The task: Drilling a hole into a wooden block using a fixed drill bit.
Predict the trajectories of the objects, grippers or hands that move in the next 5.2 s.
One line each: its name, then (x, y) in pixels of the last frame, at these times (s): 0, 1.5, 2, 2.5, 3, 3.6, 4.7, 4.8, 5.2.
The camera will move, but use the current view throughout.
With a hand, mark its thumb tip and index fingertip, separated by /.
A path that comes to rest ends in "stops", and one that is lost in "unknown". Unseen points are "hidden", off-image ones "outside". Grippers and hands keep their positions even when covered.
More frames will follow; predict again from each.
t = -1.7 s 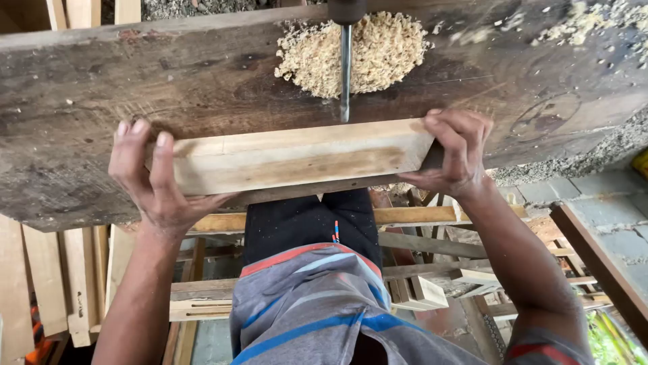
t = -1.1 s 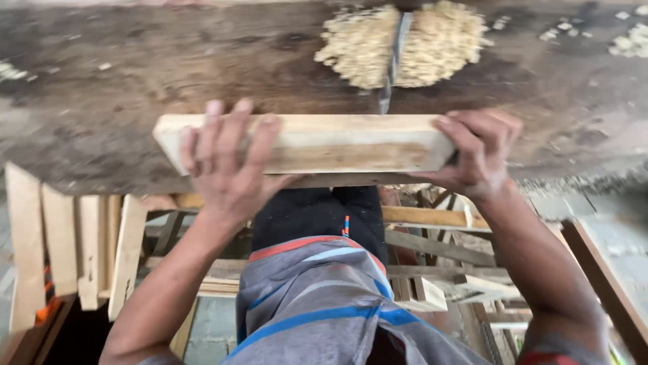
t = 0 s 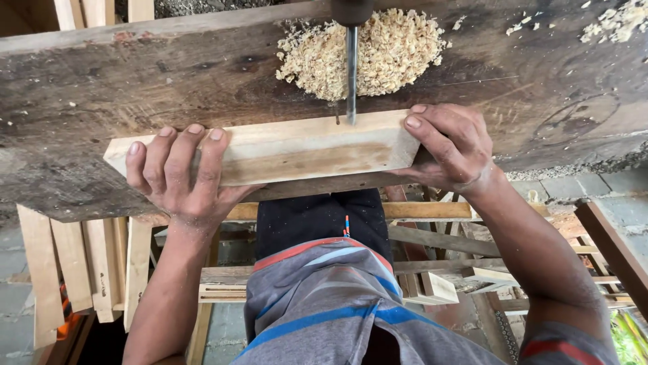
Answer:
pale wooden block with angled ends: (265, 152) (268, 145) (270, 145) (272, 159) (273, 158) (276, 160) (277, 151) (277, 150) (279, 144)
left hand: (264, 174)/(220, 135) (274, 164)/(218, 127) (272, 158)/(214, 125) (278, 186)/(216, 136) (279, 179)/(219, 134) (285, 180)/(232, 140) (282, 176)/(233, 132) (282, 175)/(233, 131) (286, 165)/(233, 123)
right hand: (389, 170)/(411, 122) (395, 156)/(419, 109) (396, 149)/(461, 91) (400, 181)/(422, 115) (394, 172)/(417, 115) (394, 177)/(411, 127) (399, 163)/(417, 115) (402, 164)/(420, 114) (401, 154)/(426, 104)

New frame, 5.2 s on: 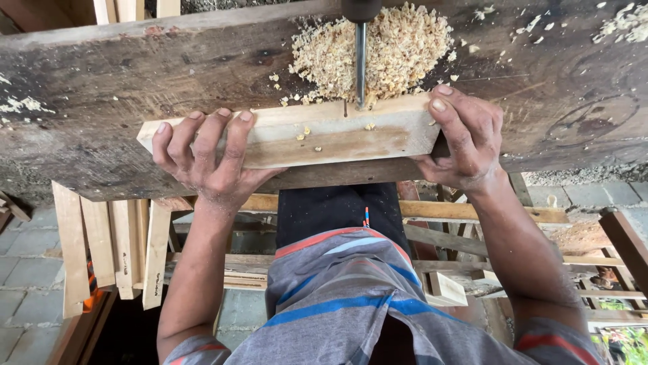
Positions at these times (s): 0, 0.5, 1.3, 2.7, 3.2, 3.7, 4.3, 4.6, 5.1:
pale wooden block with angled ends: (290, 135) (289, 129) (284, 134) (275, 129) (271, 129) (277, 127) (276, 125) stops
left hand: (296, 155)/(249, 114) (294, 151)/(246, 106) (282, 149)/(241, 113) (272, 143)/(233, 110) (276, 151)/(233, 109) (281, 142)/(241, 107) (278, 141)/(237, 106) (276, 137)/(233, 106) (271, 137)/(235, 105)
right hand: (405, 149)/(429, 101) (404, 144)/(436, 96) (398, 160)/(425, 116) (386, 147)/(421, 103) (382, 146)/(422, 103) (383, 151)/(422, 107) (387, 149)/(418, 105) (391, 144)/(417, 100) (385, 147)/(414, 102)

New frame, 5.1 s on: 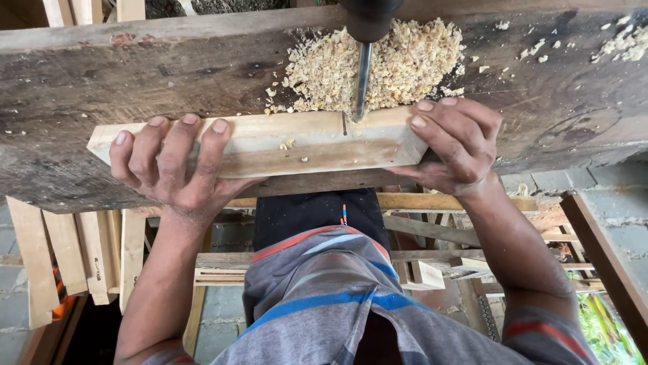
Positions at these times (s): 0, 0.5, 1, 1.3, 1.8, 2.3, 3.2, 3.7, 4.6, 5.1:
pale wooden block with angled ends: (263, 145) (283, 170) (392, 165) (398, 161) (411, 148) (411, 148) (420, 153) (419, 154) (418, 138) (419, 154)
left hand: (263, 158)/(221, 125) (299, 181)/(247, 149) (310, 191)/(283, 160) (317, 196)/(297, 150) (329, 181)/(291, 128) (332, 175)/(298, 128) (345, 176)/(299, 133) (334, 160)/(300, 134) (323, 138)/(295, 119) (340, 187)/(295, 127)
right hand: (384, 164)/(418, 122) (379, 195)/(417, 157) (418, 174)/(446, 141) (419, 182)/(451, 138) (433, 168)/(467, 123) (437, 170)/(468, 123) (442, 178)/(487, 121) (444, 179)/(484, 123) (440, 166)/(484, 101) (443, 176)/(503, 105)

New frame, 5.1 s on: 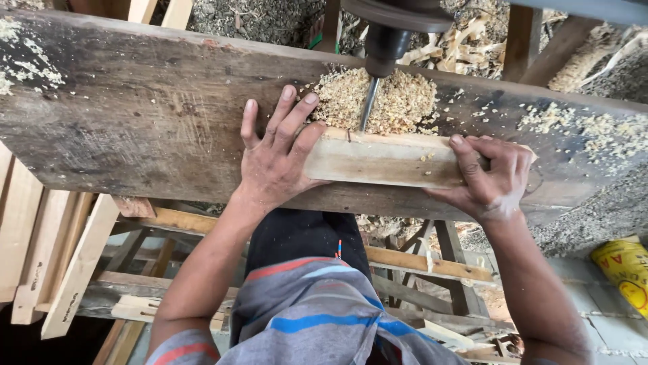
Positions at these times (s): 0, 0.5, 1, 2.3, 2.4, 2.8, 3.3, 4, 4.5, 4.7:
pale wooden block with angled ends: (403, 160) (398, 160) (392, 168) (398, 160) (398, 160) (395, 157) (396, 151) (398, 154) stops
left hand: (345, 174)/(321, 125) (342, 174)/(319, 127) (332, 183)/(314, 142) (333, 173)/(311, 135) (330, 166)/(311, 134) (332, 162)/(311, 127) (331, 150)/(312, 121) (334, 172)/(312, 129) (329, 181)/(309, 142) (335, 173)/(313, 136)
right hand: (418, 188)/(459, 137) (418, 191)/(453, 138) (405, 198)/(437, 155) (413, 189)/(439, 146) (412, 187)/(438, 145) (412, 185)/(438, 143) (413, 179)/(440, 137) (414, 186)/(441, 136) (414, 174)/(437, 138) (415, 177)/(442, 137)

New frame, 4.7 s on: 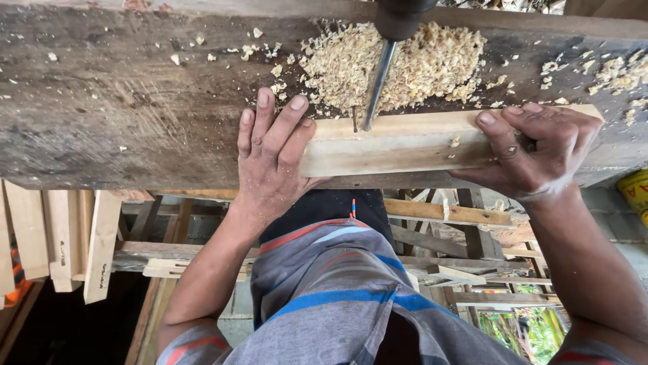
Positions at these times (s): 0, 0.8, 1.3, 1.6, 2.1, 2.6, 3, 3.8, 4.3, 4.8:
pale wooden block with angled ends: (430, 141) (434, 141) (437, 139) (433, 141) (427, 139) (418, 151) (419, 147) (418, 147) (414, 142) (414, 142)
left hand: (341, 167)/(310, 124) (344, 169)/(312, 112) (344, 172)/(312, 109) (334, 162)/(309, 118) (341, 153)/(309, 105) (333, 180)/(305, 127) (326, 177)/(302, 124) (325, 137)/(298, 119) (313, 125)/(295, 111) (330, 160)/(299, 107)
right hand: (444, 166)/(487, 115) (449, 175)/(491, 117) (448, 168)/(492, 112) (448, 166)/(490, 113) (442, 172)/(489, 115) (433, 180)/(470, 129) (429, 182)/(472, 126) (429, 180)/(473, 125) (436, 170)/(475, 118) (435, 171)/(477, 115)

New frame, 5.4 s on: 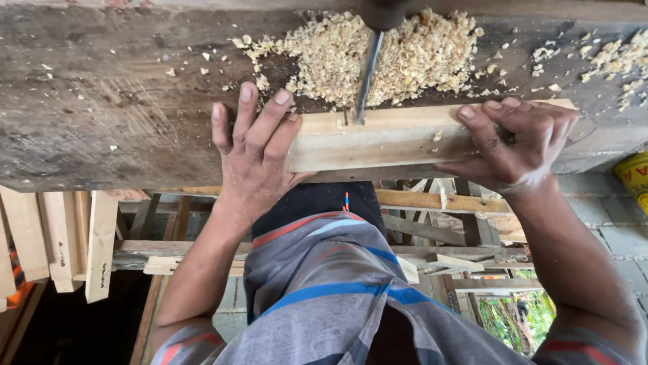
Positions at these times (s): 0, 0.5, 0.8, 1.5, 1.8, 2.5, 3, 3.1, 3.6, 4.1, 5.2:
pale wooden block with angled ends: (415, 136) (416, 134) (417, 134) (411, 131) (411, 131) (418, 126) (425, 126) (427, 124) (426, 122) (428, 127) (421, 126)
left hand: (329, 169)/(296, 117) (341, 162)/(300, 95) (325, 165)/(295, 108) (330, 150)/(295, 97) (323, 133)/(294, 97) (333, 146)/(295, 98) (342, 151)/(301, 100) (339, 161)/(301, 100) (332, 144)/(302, 94) (332, 163)/(297, 94) (313, 125)/(291, 98)
right hand: (432, 164)/(467, 111) (426, 166)/(473, 109) (428, 167)/(468, 109) (429, 165)/(473, 104) (428, 164)/(470, 103) (436, 163)/(473, 98) (442, 155)/(484, 98) (445, 147)/(486, 97) (435, 161)/(484, 92) (442, 146)/(484, 96) (433, 151)/(478, 92)

